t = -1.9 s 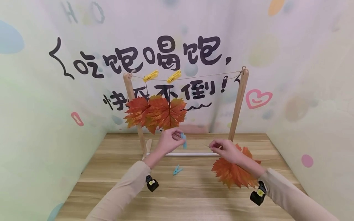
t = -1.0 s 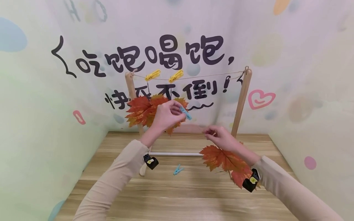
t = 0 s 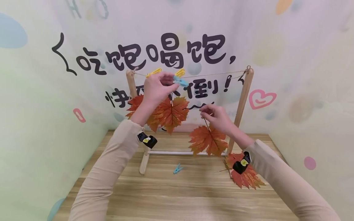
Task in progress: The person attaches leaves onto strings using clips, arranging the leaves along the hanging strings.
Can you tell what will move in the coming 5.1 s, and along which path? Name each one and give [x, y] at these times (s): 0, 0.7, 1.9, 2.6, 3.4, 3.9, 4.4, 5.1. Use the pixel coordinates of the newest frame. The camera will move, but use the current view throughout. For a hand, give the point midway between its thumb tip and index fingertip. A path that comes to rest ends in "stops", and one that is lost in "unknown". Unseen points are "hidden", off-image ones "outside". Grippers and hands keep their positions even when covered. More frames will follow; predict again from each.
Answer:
blue clothespin: [181, 81] [188, 67] [193, 70] [195, 73] stops
orange-red maple leaf: [209, 140] [200, 120] [198, 116] stops
left hand: [176, 80] [182, 66] [189, 68] [190, 69] [191, 70] [190, 69] [186, 67] [185, 90]
right hand: [199, 113] [199, 92] [199, 85] [198, 84] [198, 84] [198, 85] [201, 87] [212, 107]

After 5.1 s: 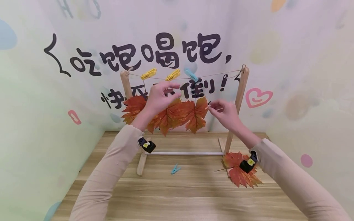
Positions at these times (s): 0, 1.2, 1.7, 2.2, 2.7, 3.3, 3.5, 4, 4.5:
orange-red maple leaf: [241, 170] [241, 170] [241, 170] [241, 170] [241, 170] [244, 169] [245, 172] [239, 180] [230, 182]
left hand: [180, 90] [172, 137] [173, 150] [174, 160] [173, 166] [174, 168] [174, 168] [176, 168] [180, 168]
right hand: [209, 107] [217, 150] [216, 164] [218, 169] [217, 170] [216, 171] [214, 169] [211, 167] [207, 166]

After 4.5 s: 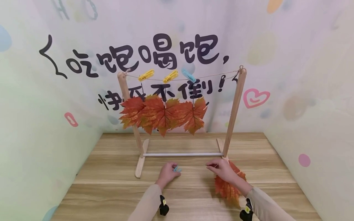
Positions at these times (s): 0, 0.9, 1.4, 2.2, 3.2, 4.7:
blue clothespin: [176, 169] [174, 163] [176, 154] [179, 139] [181, 118] [196, 92]
orange-red maple leaf: [230, 184] [224, 186] [223, 179] [226, 166] [221, 148] [219, 123]
left hand: [179, 169] [176, 163] [178, 155] [180, 140] [179, 117] [191, 92]
right hand: [206, 167] [205, 159] [205, 152] [209, 140] [210, 121] [213, 92]

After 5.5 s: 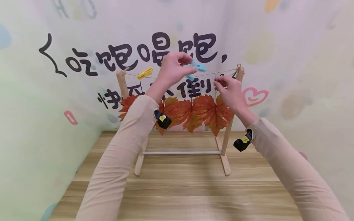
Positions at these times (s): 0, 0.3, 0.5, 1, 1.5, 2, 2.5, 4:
blue clothespin: [199, 66] [200, 66] [200, 69] [206, 68] [209, 69] [210, 70] [211, 70] [213, 72]
left hand: [194, 67] [196, 66] [197, 66] [202, 67] [203, 66] [204, 67] [206, 67] [207, 70]

